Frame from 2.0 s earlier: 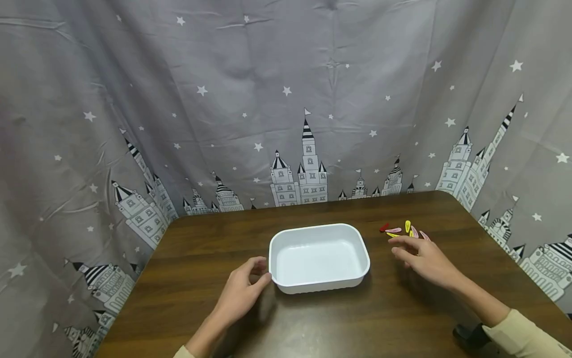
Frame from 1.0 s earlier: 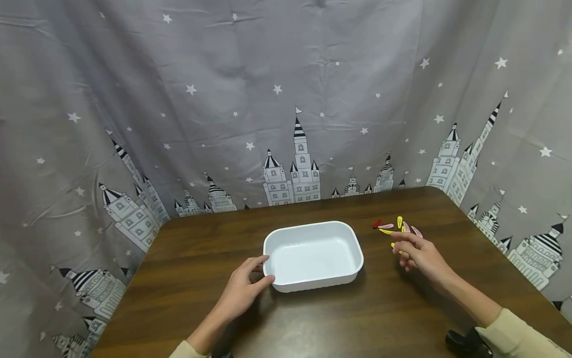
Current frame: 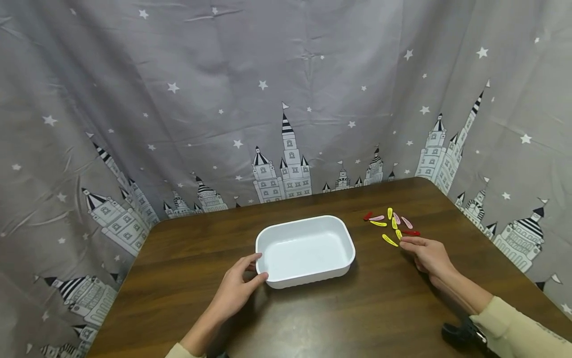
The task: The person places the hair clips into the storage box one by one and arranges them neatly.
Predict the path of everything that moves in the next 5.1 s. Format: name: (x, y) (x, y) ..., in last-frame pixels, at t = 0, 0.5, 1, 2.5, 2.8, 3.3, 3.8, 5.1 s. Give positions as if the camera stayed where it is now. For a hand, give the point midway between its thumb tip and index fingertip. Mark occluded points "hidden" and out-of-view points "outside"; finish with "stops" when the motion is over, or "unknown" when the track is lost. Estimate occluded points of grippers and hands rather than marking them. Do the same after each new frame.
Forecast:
right hand: (389, 241) (384, 244) (384, 244) (382, 245) (382, 242) (376, 246) (382, 245) (382, 244)

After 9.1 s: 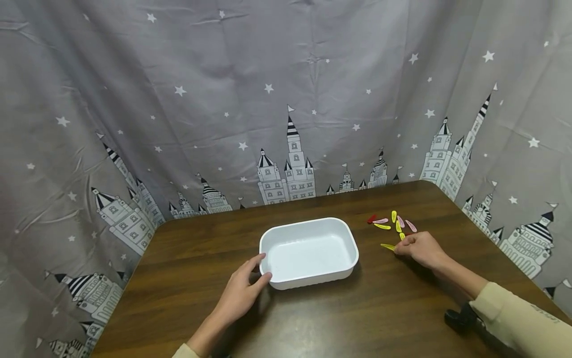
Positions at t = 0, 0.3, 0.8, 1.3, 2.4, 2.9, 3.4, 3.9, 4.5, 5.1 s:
yellow hair clip: (389, 247) (388, 243) (386, 236) (380, 228) (352, 208) (341, 205) (330, 206) (315, 209) (299, 219) (292, 237)
right hand: (384, 251) (383, 248) (381, 240) (373, 231) (348, 212) (338, 207) (327, 207) (313, 211) (295, 219) (287, 233)

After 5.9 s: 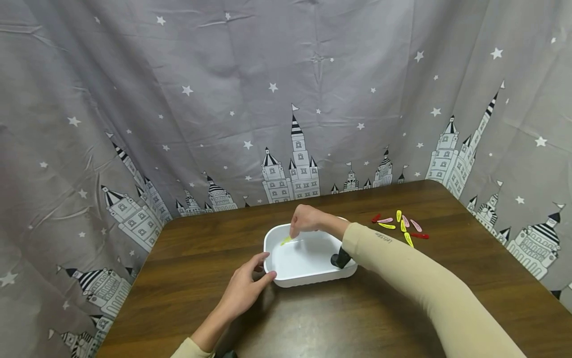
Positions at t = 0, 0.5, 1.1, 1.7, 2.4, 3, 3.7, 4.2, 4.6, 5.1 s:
yellow hair clip: (287, 241) (296, 250) stops
right hand: (282, 236) (281, 235) (290, 223) (311, 215) (337, 212) (358, 212) (383, 219) (399, 224) (411, 228) (413, 233)

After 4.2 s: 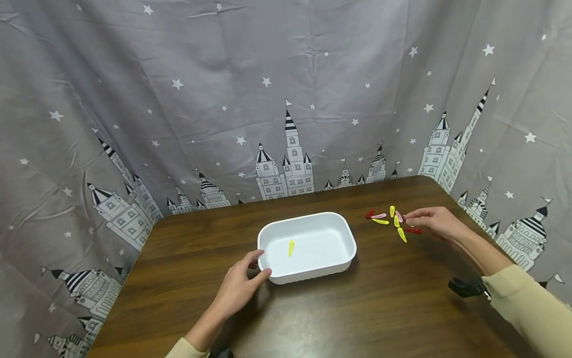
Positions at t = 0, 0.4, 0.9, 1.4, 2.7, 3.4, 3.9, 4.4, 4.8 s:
right hand: (393, 219) (404, 223) (406, 228) (408, 228) (407, 230) stops

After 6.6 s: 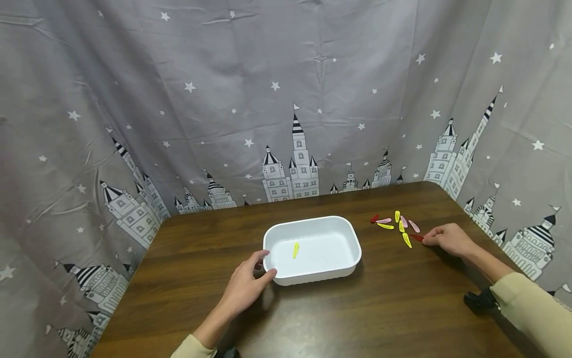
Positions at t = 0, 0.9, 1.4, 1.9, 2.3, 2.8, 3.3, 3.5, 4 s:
red hair clip: (417, 238) (419, 228) (413, 220) (401, 214) (391, 209) (372, 203) (357, 202) (349, 202) (336, 203)
right hand: (412, 242) (413, 233) (406, 224) (395, 217) (385, 211) (367, 207) (351, 205) (344, 205) (330, 204)

